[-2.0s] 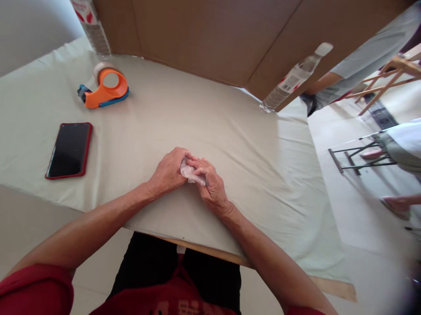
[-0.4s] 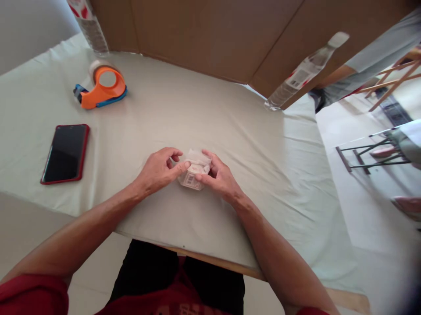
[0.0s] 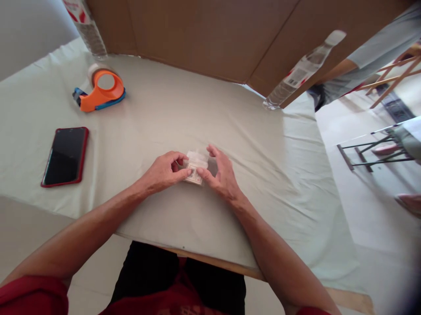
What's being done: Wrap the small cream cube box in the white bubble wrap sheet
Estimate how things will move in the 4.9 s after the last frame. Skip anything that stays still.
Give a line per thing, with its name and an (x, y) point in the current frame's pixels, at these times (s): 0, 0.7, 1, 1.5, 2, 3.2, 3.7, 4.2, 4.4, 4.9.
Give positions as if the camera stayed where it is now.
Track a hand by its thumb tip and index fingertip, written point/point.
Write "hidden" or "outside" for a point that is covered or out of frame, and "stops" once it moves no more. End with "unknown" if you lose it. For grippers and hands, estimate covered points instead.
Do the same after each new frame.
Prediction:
left hand: (190, 170)/(188, 162) (191, 178)/(192, 160) (191, 179)/(194, 159) (192, 174)/(192, 160) (192, 169)/(193, 163) (192, 171)/(192, 166) (192, 172)/(191, 167) (192, 169)/(191, 164) (193, 171)/(192, 152) (194, 170)/(195, 157)
right hand: (197, 170)/(206, 145) (195, 176)/(197, 155) (195, 176)/(196, 156) (196, 174)/(196, 157) (196, 168)/(194, 168) (198, 160)/(197, 152) (198, 160)/(196, 163) (198, 160)/(198, 165) (198, 161)/(198, 167) (201, 172)/(194, 167)

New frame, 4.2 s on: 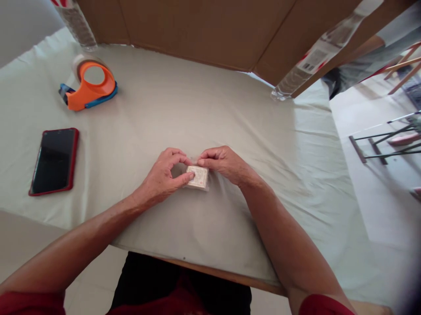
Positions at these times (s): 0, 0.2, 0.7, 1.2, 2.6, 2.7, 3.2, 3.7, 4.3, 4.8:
left hand: (191, 173)/(190, 167) (193, 175)/(192, 153) (193, 173)/(195, 158) (194, 173)/(193, 167) (184, 172)/(188, 158) (185, 173)/(188, 158) (187, 177)/(192, 161) (179, 165)/(183, 159) (178, 166)/(181, 166) (185, 174)/(186, 169)
right hand: (198, 163)/(199, 167) (198, 164)/(199, 170) (201, 176)/(194, 170) (204, 183)/(196, 179) (217, 172)/(206, 169) (212, 176)/(200, 169) (201, 186)/(191, 185) (217, 169)/(213, 177) (212, 171)/(207, 178) (205, 170)/(205, 178)

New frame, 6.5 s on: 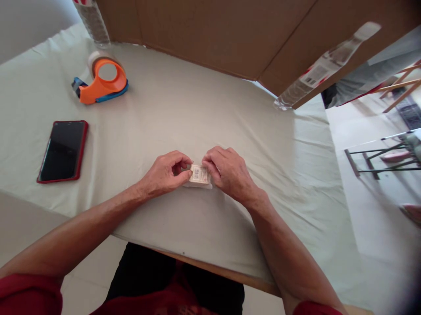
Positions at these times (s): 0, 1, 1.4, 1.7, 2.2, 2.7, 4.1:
small cream cube box: (200, 175) (201, 177) (200, 181) (195, 197) (188, 202) stops
white bubble wrap sheet: (199, 176) (200, 172) (201, 173) (202, 180) (194, 179) (198, 170) (201, 150)
left hand: (189, 171)/(190, 168) (189, 172)/(192, 154) (193, 180)/(195, 153) (197, 182)/(194, 169) (186, 164)/(194, 151) (181, 160)/(194, 144) (169, 149)/(165, 133)
right hand: (205, 161)/(203, 165) (209, 158)/(208, 163) (215, 151)/(215, 157) (220, 146)/(219, 152) (210, 154)/(216, 167) (209, 155)/(209, 163) (229, 143)/(228, 144)

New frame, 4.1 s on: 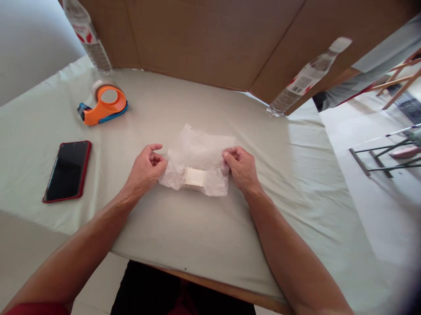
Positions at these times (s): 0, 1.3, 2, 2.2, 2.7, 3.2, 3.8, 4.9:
small cream cube box: (195, 179) (198, 178) (266, 182) (266, 182) (266, 182) (266, 182) (266, 182) (195, 182)
white bubble wrap sheet: (197, 162) (195, 178) (192, 174) stops
left hand: (166, 162)/(162, 147) (188, 207)/(191, 164) (193, 209)/(190, 167) (192, 208)/(189, 167) (187, 185)/(185, 163) (187, 195)/(180, 163) (186, 188)/(180, 158) (181, 197)/(183, 163)
right hand: (223, 153)/(224, 154) (196, 186)/(194, 166) (214, 194)/(210, 172) (189, 176)/(193, 157) (202, 170)/(204, 155) (204, 168)/(210, 154) (248, 178)/(251, 158) (198, 191)/(195, 172)

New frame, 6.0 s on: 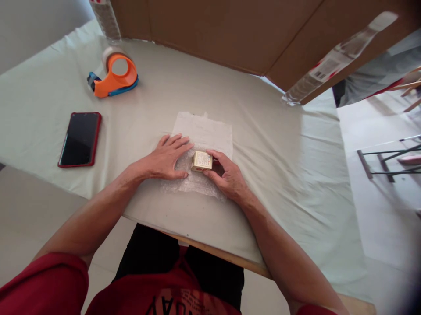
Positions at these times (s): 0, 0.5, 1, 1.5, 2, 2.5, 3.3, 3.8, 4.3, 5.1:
white bubble wrap sheet: (199, 152) (199, 152) (199, 152) (201, 151) (202, 146) (202, 146) (204, 148) (204, 150) (207, 150) (203, 149)
right hand: (205, 170)/(204, 150) (206, 170)/(203, 151) (217, 169)/(215, 153) (204, 190)/(203, 196) (208, 175)/(205, 179) (209, 173)/(213, 170) (212, 167)/(214, 170) (214, 162)/(217, 169) (228, 161)/(222, 160) (199, 175)/(194, 165)

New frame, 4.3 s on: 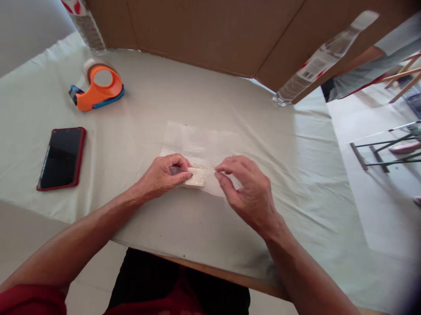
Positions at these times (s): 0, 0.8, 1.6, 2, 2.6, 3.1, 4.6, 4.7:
small cream cube box: (195, 178) (193, 173) (185, 175) hidden hidden hidden (203, 182) (203, 182)
white bubble wrap sheet: (199, 159) (196, 158) (194, 157) (197, 155) (196, 154) (206, 154) (205, 162) (205, 161)
left hand: (190, 174)/(185, 174) (180, 169)/(181, 162) (170, 172)/(159, 173) (176, 171)/(171, 170) (176, 168)/(171, 167) (191, 166)/(188, 167) (194, 180)/(200, 175) (194, 179)/(200, 177)
right hand: (221, 172)/(214, 172) (193, 188)/(186, 177) (189, 179)/(188, 178) (188, 180)/(188, 178) (186, 181)/(183, 158) (190, 182)/(186, 152) (211, 177)/(223, 153) (213, 178)/(224, 152)

